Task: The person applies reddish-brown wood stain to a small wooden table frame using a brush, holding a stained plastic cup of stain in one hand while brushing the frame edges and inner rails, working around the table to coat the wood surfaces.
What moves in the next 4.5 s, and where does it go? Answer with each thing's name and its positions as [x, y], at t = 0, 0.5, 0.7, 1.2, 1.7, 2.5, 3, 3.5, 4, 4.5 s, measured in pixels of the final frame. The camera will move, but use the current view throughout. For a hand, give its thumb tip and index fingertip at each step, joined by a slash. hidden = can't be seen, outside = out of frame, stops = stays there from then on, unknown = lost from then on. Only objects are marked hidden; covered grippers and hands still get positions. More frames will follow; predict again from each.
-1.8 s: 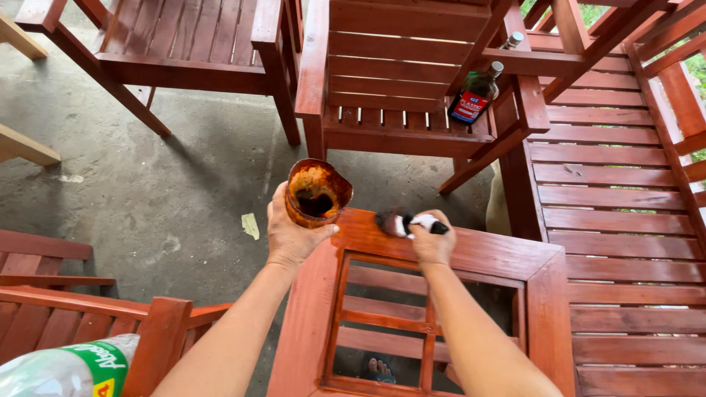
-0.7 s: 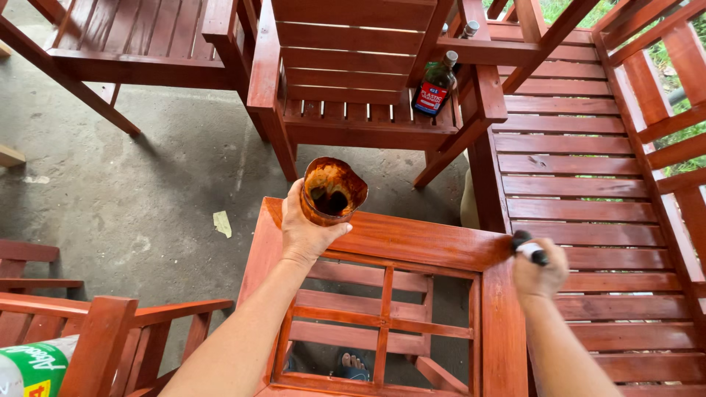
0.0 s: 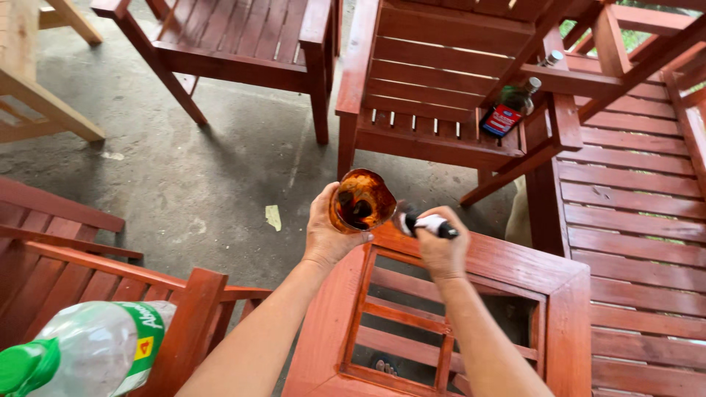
stained plastic cup: [362, 202] [359, 207] [360, 207] [338, 200] [314, 194] [319, 193] [315, 208] [303, 255] [308, 263] [310, 259]
paintbrush with black and white handle: [421, 224] [382, 218] [376, 223] [435, 196] [350, 300] [350, 232] [336, 287] [323, 342] [312, 395] outside
left hand: [375, 233]/[338, 183] [372, 242]/[345, 186] [373, 243]/[345, 188] [350, 235]/[316, 188] [332, 226]/[289, 182] [332, 226]/[295, 179] [329, 243]/[288, 196] [323, 290]/[274, 244] [327, 301]/[278, 254] [331, 295]/[282, 246]
right hand: [418, 223]/[422, 219] [386, 222]/[375, 213] [373, 234]/[368, 220] [447, 209]/[466, 198] [350, 320]/[346, 319] [352, 243]/[348, 243] [337, 299]/[332, 301] [327, 360]/[321, 360] outside outside

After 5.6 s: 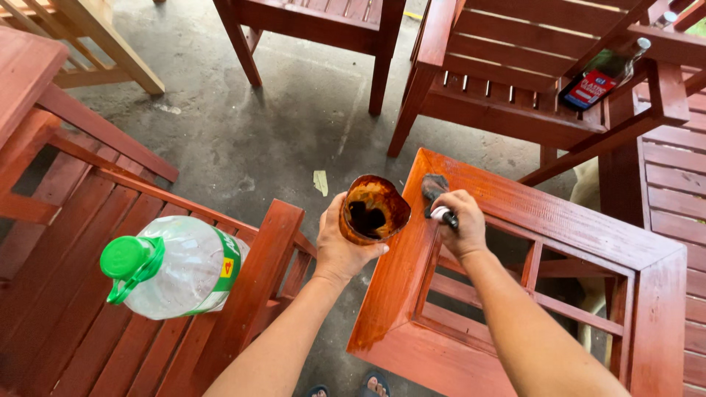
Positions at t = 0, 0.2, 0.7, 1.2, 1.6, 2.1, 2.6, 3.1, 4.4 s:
stained plastic cup: [372, 211] [379, 211] [400, 218] [397, 222] [408, 217] [403, 219] [397, 202] [385, 184] [391, 220]
paintbrush with black and white handle: [439, 203] [446, 213] [425, 287] [411, 328] [401, 355] [422, 328] [433, 256] [447, 199] [411, 330]
left hand: [385, 249]/[345, 194] [393, 249]/[353, 194] [412, 261]/[374, 198] [405, 267]/[370, 201] [416, 265]/[379, 192] [412, 266]/[378, 195] [410, 242]/[370, 181] [405, 220]/[359, 167] [408, 263]/[364, 202]
right hand: [442, 219]/[436, 211] [449, 225]/[446, 218] [429, 312]/[423, 303] [417, 353]/[410, 350] [408, 383]/[399, 377] [426, 334]/[424, 328] [440, 258]/[436, 252] [452, 204]/[449, 199] [421, 347]/[410, 343]

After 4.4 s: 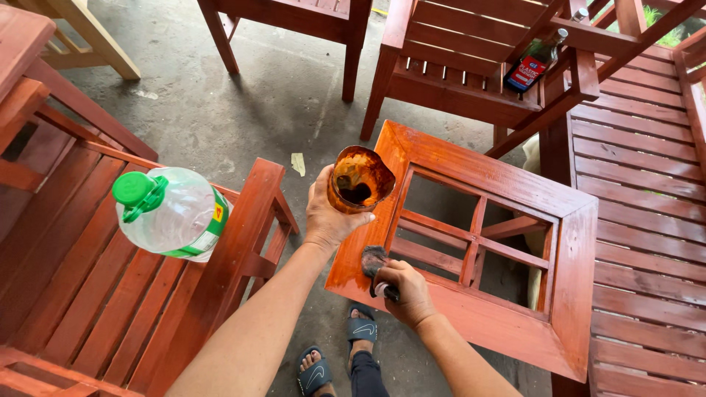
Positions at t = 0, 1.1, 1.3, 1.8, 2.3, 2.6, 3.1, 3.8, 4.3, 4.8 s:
stained plastic cup: [359, 180] [332, 167] [333, 162] [337, 155] [345, 167] [344, 176] [334, 178] [328, 171] [332, 167] [345, 167]
paintbrush with black and white handle: [378, 276] [383, 180] [393, 155] [397, 146] [371, 225] [364, 265] [352, 282] [387, 171] [393, 150] [367, 225]
left hand: [374, 216]/[335, 164] [350, 198]/[306, 155] [352, 191]/[307, 150] [358, 183]/[312, 143] [363, 196]/[319, 153] [361, 210]/[319, 162] [350, 213]/[305, 164] [347, 202]/[302, 160] [353, 195]/[309, 155] [361, 200]/[317, 155]
right hand: [387, 290]/[377, 286] [394, 185]/[387, 178] [400, 157]/[395, 153] [403, 152]/[398, 145] [371, 227]/[373, 232] [364, 272]/[365, 274] [356, 290]/[353, 286] [393, 174]/[388, 168] [399, 156]/[394, 150] [371, 230]/[368, 229]

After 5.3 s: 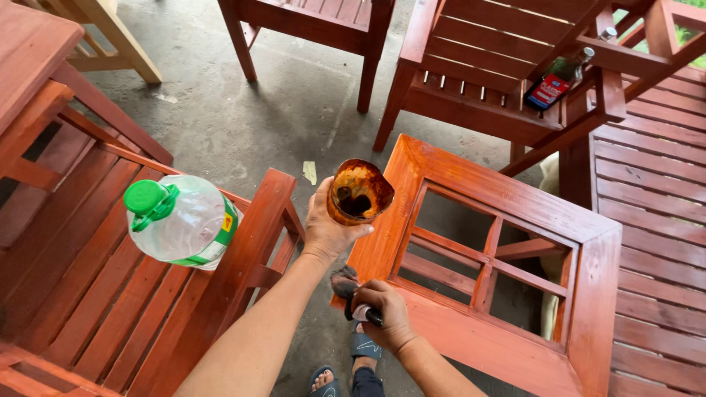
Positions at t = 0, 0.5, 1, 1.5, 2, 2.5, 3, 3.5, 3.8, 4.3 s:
stained plastic cup: [357, 193] [354, 190] [352, 182] [361, 180] [376, 181] [377, 190] [390, 198] [380, 193] [372, 185] [373, 181]
paintbrush with black and white handle: [354, 299] [393, 262] [421, 187] [429, 190] [456, 202] [437, 226] [422, 271] [420, 245] [435, 213] [455, 184]
left hand: [372, 230]/[334, 179] [368, 226]/[327, 176] [368, 214]/[328, 167] [374, 212]/[337, 165] [389, 214]/[355, 165] [388, 226]/[354, 173] [400, 237]/[371, 180] [390, 231]/[359, 176] [384, 219]/[350, 168] [386, 215]/[354, 165]
right hand: [363, 322]/[357, 310] [399, 269]/[395, 259] [426, 190]/[425, 185] [431, 196]/[429, 190] [451, 201]/[463, 198] [431, 226]/[440, 225] [421, 273]/[427, 268] [422, 243]/[426, 236] [438, 211]/[442, 203] [455, 182]/[466, 179]

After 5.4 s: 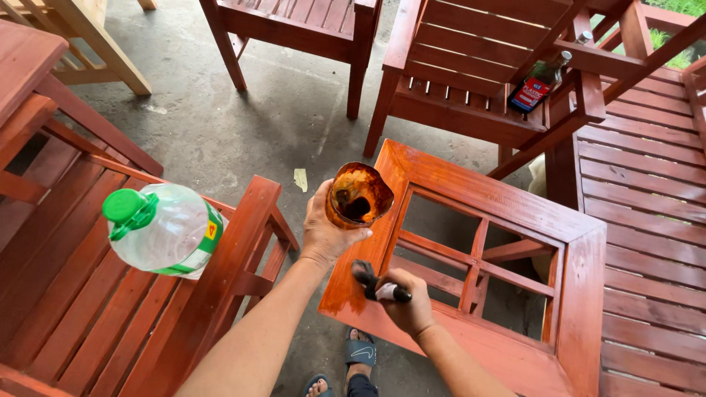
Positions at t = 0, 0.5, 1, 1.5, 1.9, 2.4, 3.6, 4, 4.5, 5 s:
stained plastic cup: [357, 196] [343, 197] [333, 183] [330, 157] [310, 154] [302, 166] [306, 200] [316, 211] [358, 213] [397, 237]
paintbrush with black and white handle: [378, 286] [352, 307] [376, 222] [396, 144] [376, 163] [362, 202] [315, 310] [353, 287] [456, 242] [423, 260]
left hand: [372, 231]/[334, 180] [357, 233]/[317, 181] [347, 217]/[305, 170] [348, 187]/[302, 144] [334, 183]/[281, 143] [325, 196]/[270, 156] [327, 238]/[272, 189] [335, 244]/[283, 199] [373, 246]/[331, 196] [407, 271]/[380, 214]
right hand: [381, 290]/[381, 287] [359, 314]/[356, 308] [385, 226]/[380, 220] [398, 147]/[393, 140] [367, 175]/[363, 182] [346, 212]/[347, 214] [312, 326]/[304, 326] [361, 290]/[345, 284] [454, 253]/[451, 242] [424, 270]/[417, 260]

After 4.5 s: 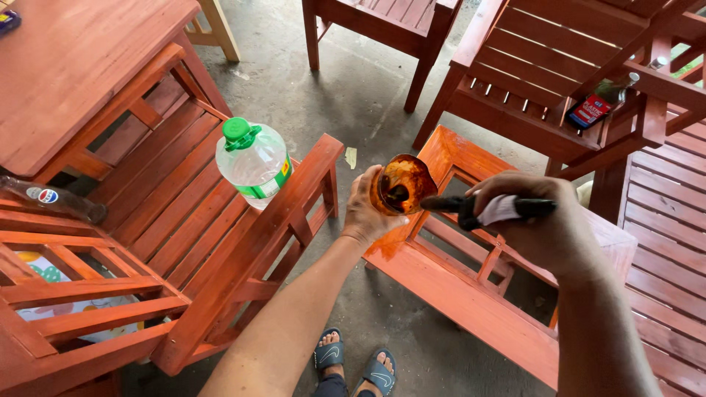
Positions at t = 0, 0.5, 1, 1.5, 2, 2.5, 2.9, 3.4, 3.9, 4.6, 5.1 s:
stained plastic cup: [402, 185] [432, 213] [449, 217] [408, 201] [400, 206] [406, 212] [450, 233] [477, 255] [461, 234] [408, 205] [414, 212]
paintbrush with black and white handle: [485, 208] [452, 228] [489, 229] [465, 283] [422, 283] [433, 288] [491, 334] [562, 388] [527, 374] [385, 288] [381, 290]
left hand: [409, 218]/[382, 167] [435, 246]/[422, 189] [454, 255]/[443, 192] [405, 235]/[395, 177] [393, 238]/[390, 181] [399, 245]/[395, 188] [438, 269]/[439, 209] [465, 291]/[466, 228] [450, 270]/[450, 208] [398, 240]/[396, 182] [402, 246]/[404, 188]
right hand: [482, 218]/[481, 207] [452, 238]/[447, 226] [489, 240]/[493, 231] [472, 286]/[483, 283] [423, 282]/[438, 281] [432, 289]/[445, 286] [488, 335]/[505, 336] [558, 386]/[580, 393] [524, 376]/[530, 373] [378, 291]/[379, 290] [382, 297]/[386, 295]

